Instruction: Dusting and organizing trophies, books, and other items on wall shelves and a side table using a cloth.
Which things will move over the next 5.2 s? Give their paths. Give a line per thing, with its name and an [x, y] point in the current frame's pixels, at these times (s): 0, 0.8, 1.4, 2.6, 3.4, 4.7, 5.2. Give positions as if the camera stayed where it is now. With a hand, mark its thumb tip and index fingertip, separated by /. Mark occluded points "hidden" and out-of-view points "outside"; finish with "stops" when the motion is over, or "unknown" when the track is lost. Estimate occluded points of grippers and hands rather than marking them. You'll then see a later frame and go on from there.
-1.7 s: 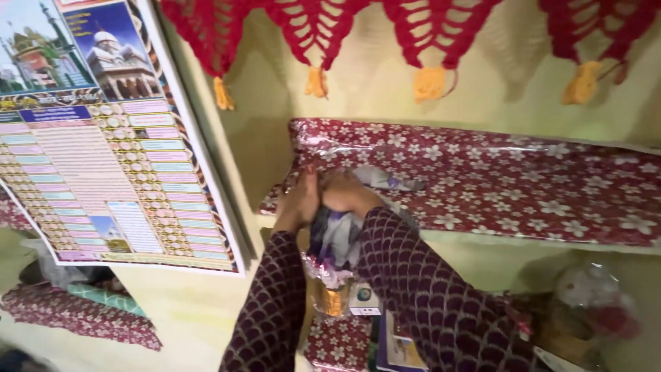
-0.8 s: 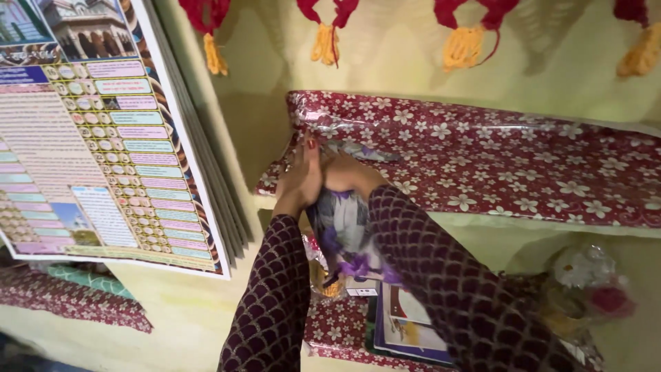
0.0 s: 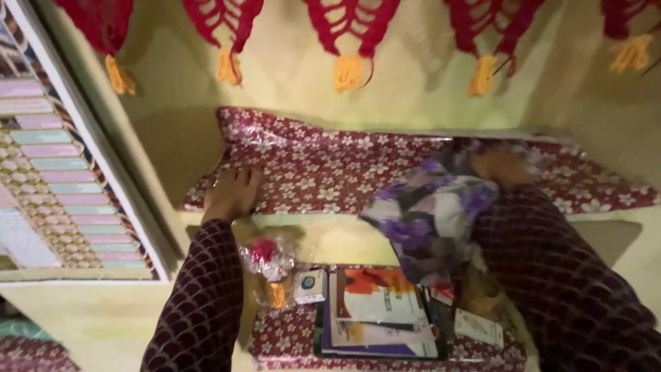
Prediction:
purple floral cloth: [432, 215] [443, 215] [456, 218] [397, 210] [474, 208] [487, 212] [493, 218]
left hand: [258, 173]/[248, 166] [317, 137]/[298, 112] [320, 149]/[298, 125] [304, 137]/[286, 128] [344, 151]/[331, 150] [332, 155]/[322, 167] [327, 151]/[316, 164]
right hand: [467, 158]/[475, 141] [474, 159]/[499, 124] [490, 163]/[525, 126] [399, 154]/[405, 138] [515, 144]/[531, 129] [380, 177]/[385, 166] [542, 162]/[542, 158]

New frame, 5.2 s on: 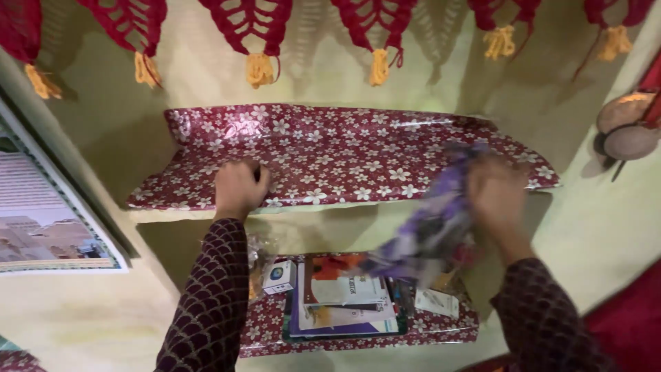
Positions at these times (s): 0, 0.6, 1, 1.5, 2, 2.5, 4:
purple floral cloth: [434, 227] [401, 307] outside outside outside outside outside
left hand: [264, 167]/[255, 181] [316, 249]/[310, 214] outside outside outside outside outside
right hand: [475, 170]/[475, 165] [445, 287]/[432, 293] outside/[380, 325] outside outside outside outside

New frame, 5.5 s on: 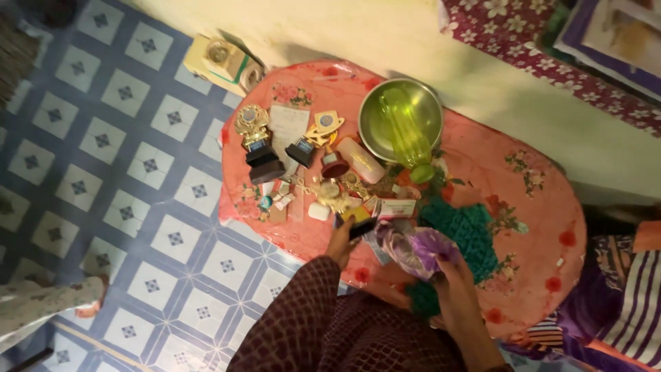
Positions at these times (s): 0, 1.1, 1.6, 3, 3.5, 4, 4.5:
purple floral cloth: [415, 248] outside outside outside outside outside outside
large gold trophy with black base and yellow label: [343, 205] [535, 241] [626, 276] outside outside outside [616, 324]
left hand: [352, 217]/[354, 218] [487, 277]/[467, 221] [502, 313]/[488, 227] outside/[551, 261] outside/[619, 288] [508, 371]/[503, 262] [422, 325]/[462, 285]
right hand: [441, 255]/[439, 241] outside outside/[634, 305] outside outside outside outside

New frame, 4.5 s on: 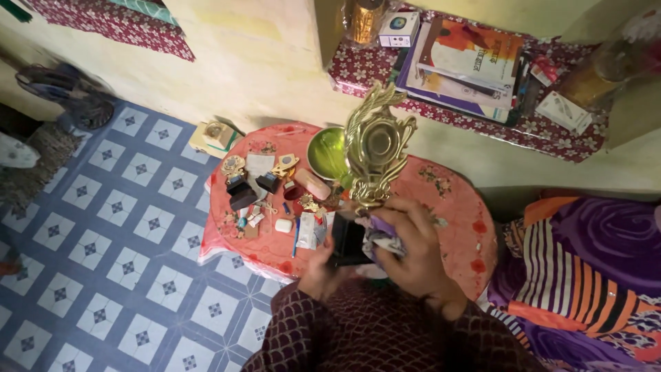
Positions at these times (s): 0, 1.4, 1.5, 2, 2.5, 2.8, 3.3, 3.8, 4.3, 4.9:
purple floral cloth: [382, 238] [376, 247] [373, 251] [370, 226] [402, 191] [395, 198] [390, 170] [377, 195] [373, 218] [400, 226]
large gold trophy with black base and yellow label: [370, 184] [373, 189] [371, 188] [370, 194] [367, 215] [361, 213] [356, 216] [344, 182] [357, 181] [375, 197]
left hand: [327, 243]/[355, 228] [307, 209]/[335, 190] [306, 208]/[334, 188] [318, 219]/[306, 196] [326, 218]/[323, 210] [320, 217]/[315, 204] [321, 212]/[318, 200] [303, 207]/[324, 198] [308, 208]/[329, 196] [366, 225]/[338, 206]
right hand: [386, 239]/[381, 212] [378, 238]/[380, 200] [383, 239]/[374, 207] [361, 230]/[372, 212] [404, 177]/[399, 162] [383, 199]/[385, 182] [377, 199]/[369, 179] [368, 228]/[364, 211] [365, 240]/[352, 213] [392, 244]/[391, 224]

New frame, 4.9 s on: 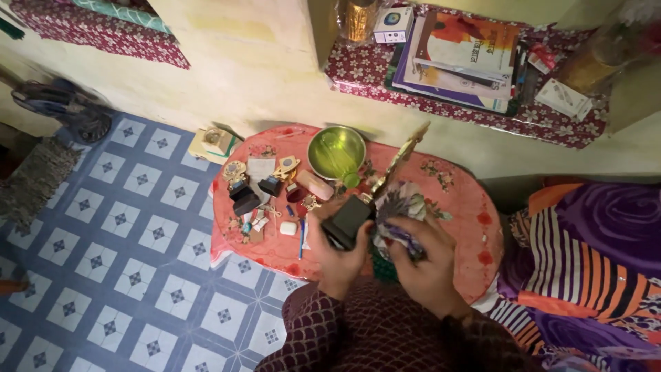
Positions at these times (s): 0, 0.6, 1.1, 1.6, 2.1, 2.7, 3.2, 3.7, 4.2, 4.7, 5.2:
purple floral cloth: [400, 219] [394, 239] [412, 231] [409, 220] [389, 221] [411, 140] [401, 132] [371, 160] [405, 163] [460, 189] [356, 209]
large gold trophy with black base and yellow label: [374, 192] [391, 194] [418, 183] [400, 168] [372, 169] [376, 184] [367, 184] [364, 199] [373, 199] [385, 193] [412, 174]
left hand: [367, 220]/[338, 203] [383, 273]/[370, 225] [414, 278]/[412, 217] [344, 205]/[334, 175] [346, 218]/[341, 187] [364, 227]/[351, 194] [354, 215]/[340, 184] [353, 218]/[341, 188] [361, 231]/[349, 198] [354, 221]/[318, 173] [372, 251]/[371, 236]
right hand: [392, 236]/[391, 217] [394, 253]/[394, 206] [403, 230]/[420, 199] [379, 248]/[400, 203] [376, 249]/[374, 201] [388, 179]/[381, 143] [398, 158]/[386, 126] [366, 186]/[341, 161] [408, 161]/[396, 129] [501, 119]/[484, 121] [368, 197]/[348, 171]

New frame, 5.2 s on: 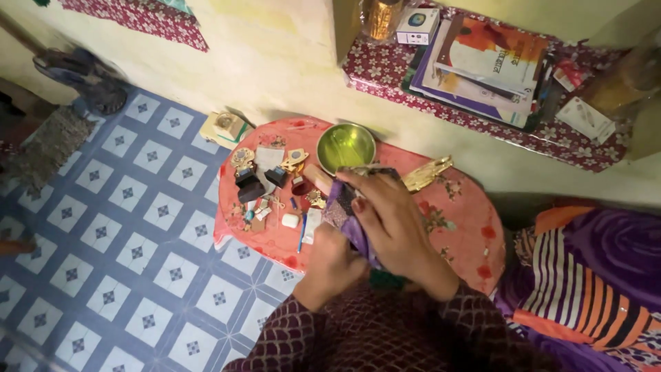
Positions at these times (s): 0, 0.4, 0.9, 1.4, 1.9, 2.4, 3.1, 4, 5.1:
purple floral cloth: [349, 212] [345, 189] [338, 205] [322, 209] [331, 228] [325, 224] [334, 204] [330, 213] [353, 216]
large gold trophy with black base and yellow label: [411, 182] [402, 168] [341, 153] [301, 156] [290, 164] [278, 202] [290, 232] [315, 280] [371, 284]
left hand: [363, 254]/[363, 239] [364, 218]/[359, 209] [310, 193]/[303, 180] [273, 195]/[306, 178] [280, 202]/[310, 184] [285, 201]/[323, 191] [272, 211]/[297, 207] [313, 181]/[338, 182] [342, 201]/[350, 192]
right hand: [363, 201]/[345, 173] [356, 215]/[335, 176] [340, 243]/[318, 218] [339, 239]/[313, 222] [353, 233]/[339, 222] [324, 246]/[323, 224] [334, 229]/[326, 200] [343, 249]/[328, 232] [371, 249]/[361, 237]

